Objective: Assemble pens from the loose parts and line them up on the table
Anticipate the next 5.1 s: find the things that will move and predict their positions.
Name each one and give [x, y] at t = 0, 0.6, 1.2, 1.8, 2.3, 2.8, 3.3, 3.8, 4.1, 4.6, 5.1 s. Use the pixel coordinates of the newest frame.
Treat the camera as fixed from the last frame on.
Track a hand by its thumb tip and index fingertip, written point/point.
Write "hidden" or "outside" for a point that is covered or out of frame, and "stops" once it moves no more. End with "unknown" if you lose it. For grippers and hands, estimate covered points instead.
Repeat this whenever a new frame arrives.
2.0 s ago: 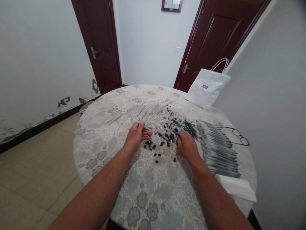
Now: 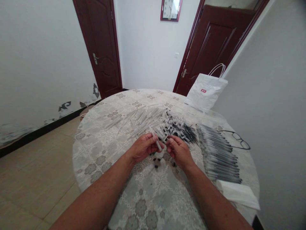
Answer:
clear pen barrel with grey grip: [155, 139] [145, 131] [146, 131] [150, 134] [154, 139] [143, 131] [144, 132] [152, 135] stops
small pen tip cone: hidden hidden hidden hidden hidden hidden [167, 149] [165, 143] [165, 141] stops
left hand: [158, 137]/[159, 141] [148, 129]/[147, 130] [148, 129]/[147, 130] [151, 131]/[150, 132] [157, 138]/[157, 139] [143, 127]/[144, 129] [147, 130]/[145, 131] [153, 133]/[151, 134] [155, 135]/[154, 135] stops
right hand: [170, 139]/[167, 137] [180, 134]/[180, 136] [183, 133]/[182, 135] [171, 141]/[170, 140] [165, 147]/[166, 147] [174, 145]/[171, 144] [169, 151]/[168, 151] [166, 145]/[166, 143] [167, 143]/[166, 141] [167, 143]/[167, 140] [167, 143]/[164, 139]

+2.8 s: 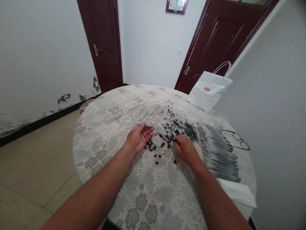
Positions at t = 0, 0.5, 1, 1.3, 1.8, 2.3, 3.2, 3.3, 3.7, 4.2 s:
clear pen barrel with grey grip: [145, 127] [146, 128] [154, 132] [155, 132] [156, 132] [156, 132] [156, 135] [156, 135] [158, 136] [159, 137]
small pen tip cone: hidden [168, 146] [167, 140] [167, 138] [167, 138] [166, 137] [166, 139] stops
left hand: [145, 123]/[146, 125] [149, 126]/[147, 127] [155, 130]/[153, 130] [158, 131]/[156, 131] [158, 131]/[156, 131] [158, 131]/[156, 131] [161, 134]/[158, 133] [160, 134]/[157, 133] [161, 135]/[159, 135] [162, 136]/[160, 136]
right hand: [175, 142]/[172, 142] [169, 148]/[169, 148] [168, 142]/[168, 140] [169, 140]/[168, 138] [169, 140]/[169, 137] [169, 140]/[166, 136] [167, 141]/[168, 139] [168, 141]/[168, 139] [169, 141]/[167, 142] [169, 142]/[168, 145]

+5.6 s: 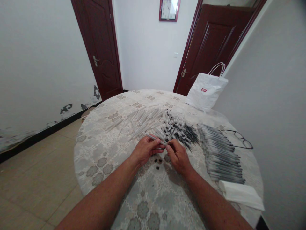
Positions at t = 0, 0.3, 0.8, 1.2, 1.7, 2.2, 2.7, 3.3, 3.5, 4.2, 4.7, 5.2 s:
clear pen barrel with grey grip: [158, 141] [158, 141] [160, 138] [161, 138] [167, 136] [168, 135] [168, 136] [167, 137] [167, 136] [162, 139] stops
left hand: [160, 140]/[158, 141] [161, 140]/[159, 142] [156, 136]/[155, 136] [157, 135]/[156, 136] [152, 142]/[155, 140] [161, 153]/[163, 150] [159, 150]/[159, 149] [161, 151]/[161, 149] [161, 148]/[160, 148] [146, 130]/[146, 126] [147, 130]/[147, 126] [150, 131]/[150, 128]
right hand: [168, 146]/[167, 149] [169, 145]/[169, 152] [173, 141]/[170, 151] [171, 142]/[169, 149] [176, 140]/[174, 138] [176, 140]/[175, 139] [176, 140]/[175, 139] [175, 141]/[174, 139] [175, 141]/[173, 139] [171, 144]/[170, 142] stops

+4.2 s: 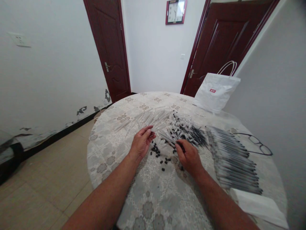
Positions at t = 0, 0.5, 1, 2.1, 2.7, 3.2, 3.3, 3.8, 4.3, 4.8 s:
clear pen barrel with grey grip: [167, 140] [167, 140] [168, 140] [166, 142] [170, 141] [229, 139] [228, 141] [227, 143] hidden hidden
left hand: [152, 131]/[152, 127] [152, 131]/[153, 127] [155, 132]/[156, 129] [157, 133]/[157, 132] [166, 139]/[165, 139] [164, 138]/[163, 139] [164, 138]/[162, 140] [157, 135]/[157, 136] [152, 134]/[154, 134] [155, 135]/[156, 135]
right hand: [177, 146]/[176, 143] [176, 147]/[174, 144] [176, 147]/[174, 144] [172, 148]/[172, 151] [176, 145]/[175, 143] [236, 144]/[233, 142] [241, 148]/[237, 145] [241, 149]/[237, 145] [192, 142]/[191, 141] [173, 146]/[176, 146]

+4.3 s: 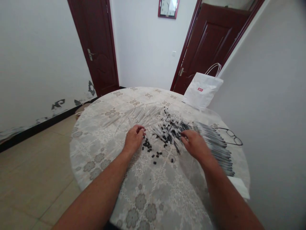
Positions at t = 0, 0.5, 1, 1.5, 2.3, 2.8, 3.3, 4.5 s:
clear pen barrel with grey grip: hidden hidden [151, 134] [145, 131] [146, 131] [147, 132] [151, 133] [147, 131]
thin black ink refill: hidden hidden hidden hidden [174, 138] [175, 137] [166, 137] [161, 134]
left hand: [144, 129]/[145, 129] [147, 131]/[147, 131] [155, 133]/[156, 134] [146, 127]/[145, 130] [150, 130]/[149, 130] [151, 132]/[150, 131] [155, 135]/[155, 133] [151, 130]/[149, 131]
right hand: [182, 137]/[181, 135] [164, 140]/[166, 141] [162, 142]/[161, 141] [164, 148]/[162, 148] [176, 141]/[178, 141] [176, 139]/[176, 140] [166, 138]/[166, 139] [171, 136]/[166, 133]

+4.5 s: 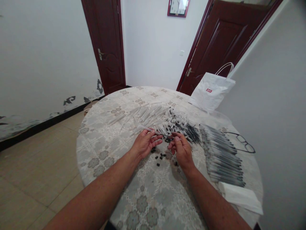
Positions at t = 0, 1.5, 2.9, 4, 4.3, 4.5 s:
clear pen barrel with grey grip: [152, 131] [151, 131] [158, 135] [160, 136] stops
left hand: [156, 131]/[153, 131] [157, 131]/[155, 132] [162, 136]/[160, 134] [163, 137]/[162, 136] stops
right hand: [177, 138]/[172, 134] [169, 145]/[168, 145] [169, 141]/[169, 139] [172, 141]/[169, 143] [170, 142]/[169, 147] [171, 141]/[169, 144]

